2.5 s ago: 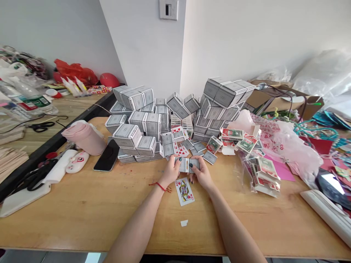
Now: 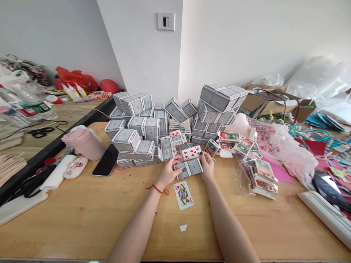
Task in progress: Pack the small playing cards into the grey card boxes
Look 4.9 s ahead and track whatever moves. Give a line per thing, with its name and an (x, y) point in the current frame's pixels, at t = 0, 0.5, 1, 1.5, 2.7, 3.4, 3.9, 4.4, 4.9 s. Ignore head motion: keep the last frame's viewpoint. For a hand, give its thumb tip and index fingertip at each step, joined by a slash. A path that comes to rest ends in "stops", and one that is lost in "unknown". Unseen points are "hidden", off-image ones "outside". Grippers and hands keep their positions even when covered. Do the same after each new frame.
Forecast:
grey folded-card box assembly: (188, 169) (186, 166) (184, 165) (181, 161) (183, 163) (182, 165) stops
grey-backed red-suit playing card: (191, 153) (203, 158) (203, 159) (198, 159) (196, 166) (194, 169) stops
left hand: (184, 170)/(182, 159) (183, 167)/(184, 160) (180, 165)/(180, 162) (178, 161)/(178, 156) (179, 163)/(178, 156) (179, 164)/(178, 156) stops
right hand: (202, 154)/(200, 154) (206, 163)/(209, 161) (201, 163)/(210, 155) (205, 163)/(208, 162) (200, 165)/(198, 157) (197, 168)/(193, 161) (198, 169)/(194, 162) (197, 169)/(194, 162) (196, 169)/(193, 166)

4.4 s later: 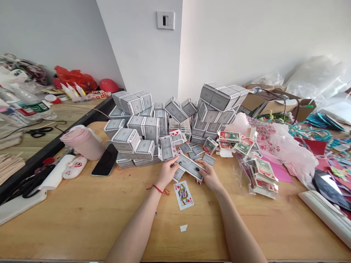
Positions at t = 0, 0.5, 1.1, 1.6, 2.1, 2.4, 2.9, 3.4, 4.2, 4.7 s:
folded grey card sleeve: (209, 159) (209, 159) (209, 159) (209, 159) (209, 159) (209, 159) (206, 163) (199, 165) (199, 166) (199, 168)
right hand: (197, 169)/(194, 162) (196, 169)/(193, 165) (196, 167)/(192, 166) (195, 167)/(192, 165) (201, 162)/(196, 161) (209, 162)/(211, 159) (204, 165)/(208, 158) (197, 169)/(199, 159) (194, 171)/(196, 158) (193, 173)/(196, 161)

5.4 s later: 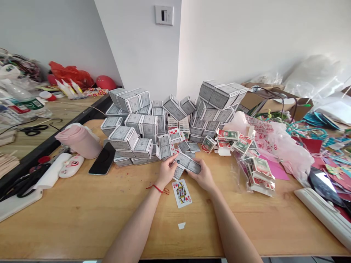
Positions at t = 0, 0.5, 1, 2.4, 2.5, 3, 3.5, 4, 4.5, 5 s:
grey folded-card box assembly: (182, 163) (182, 164) (182, 160) (186, 165) (186, 167) (188, 166) (186, 155) (187, 155) (182, 156) (182, 156)
folded grey card sleeve: (194, 167) (193, 166) (191, 160) (195, 169) (197, 171) (199, 169) (192, 149) (195, 150) (183, 147) (183, 147)
grey-backed white-bordered playing card: hidden hidden hidden hidden hidden (198, 150) (204, 156) (205, 171) (204, 175) (203, 169)
left hand: (178, 163)/(179, 154) (179, 164)/(179, 155) (176, 160)/(177, 157) (177, 164)/(179, 157) (178, 165)/(180, 160) (180, 164)/(182, 162) (182, 164)/(181, 160) (181, 163)/(178, 162) (182, 167)/(178, 162) (182, 167)/(174, 156)
right hand: (189, 172)/(192, 161) (188, 171)/(191, 160) (196, 162)/(195, 156) (180, 163)/(180, 158) (184, 161)/(184, 158) (204, 154)/(203, 154) (210, 157)/(208, 160) (207, 168)/(206, 171) (206, 171)/(204, 174) (208, 167)/(204, 167)

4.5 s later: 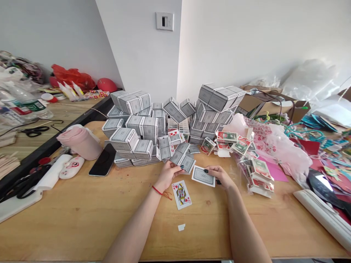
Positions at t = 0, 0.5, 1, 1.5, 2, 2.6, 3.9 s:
grey folded-card box assembly: (182, 157) (182, 157) (182, 157) (182, 157) (183, 159) (186, 164) (182, 161)
folded grey card sleeve: (183, 148) (183, 148) (183, 148) (182, 148) (185, 150) (184, 153) (177, 153)
grey-backed white-bordered playing card: (203, 176) (203, 171) (204, 168) (201, 171) (201, 173) (206, 172) (201, 164)
left hand: (182, 168)/(178, 164) (182, 168)/(174, 157) (182, 167)/(176, 155) (183, 167)/(176, 156) (184, 169)/(176, 154) (185, 172)/(184, 164) (182, 168)/(179, 156)
right hand: (206, 172)/(203, 175) (207, 168)/(203, 168) (209, 166)/(206, 167) (205, 169)/(200, 170) (204, 170)/(199, 171) (206, 164)/(207, 165) (200, 165)/(201, 166)

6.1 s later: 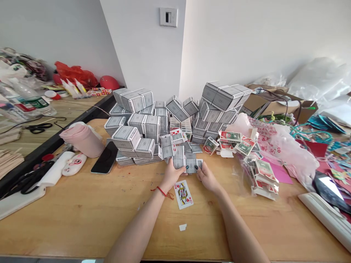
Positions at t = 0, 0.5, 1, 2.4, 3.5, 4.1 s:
grey folded-card box assembly: (183, 160) (184, 160) (195, 168) (184, 171) (184, 173) (192, 176)
folded grey card sleeve: (179, 151) (180, 151) hidden (184, 184) (185, 186) (195, 190)
grey-backed white-bordered playing card: (200, 165) (200, 165) (208, 163) hidden hidden hidden
left hand: (187, 167)/(180, 157) (187, 166)/(182, 156) (188, 171)/(194, 167) (187, 165)/(184, 159) (189, 167)/(187, 160) (186, 169)/(187, 171)

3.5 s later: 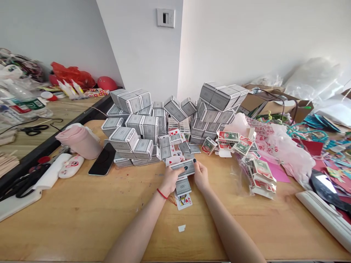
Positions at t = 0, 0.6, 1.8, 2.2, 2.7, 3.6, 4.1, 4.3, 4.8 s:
grey folded-card box assembly: (183, 174) (190, 176) (186, 164) (185, 162) (182, 157) stops
folded grey card sleeve: (183, 187) (193, 190) (180, 155) (178, 155) (172, 157) stops
red hearts playing card: (175, 159) (175, 159) (212, 157) (197, 182) (203, 167) (199, 172) (200, 172) (201, 173) (200, 170)
left hand: (187, 168)/(186, 161) (185, 170)/(186, 172) (183, 170)/(181, 160) (180, 165)/(181, 162) stops
right hand: (195, 161)/(189, 166) (205, 158)/(194, 162) (213, 162)/(212, 159) (199, 178)/(193, 176) (205, 166)/(201, 161) (201, 170)/(195, 166) (202, 169)/(196, 166) (202, 169)/(197, 167) (202, 166)/(198, 164)

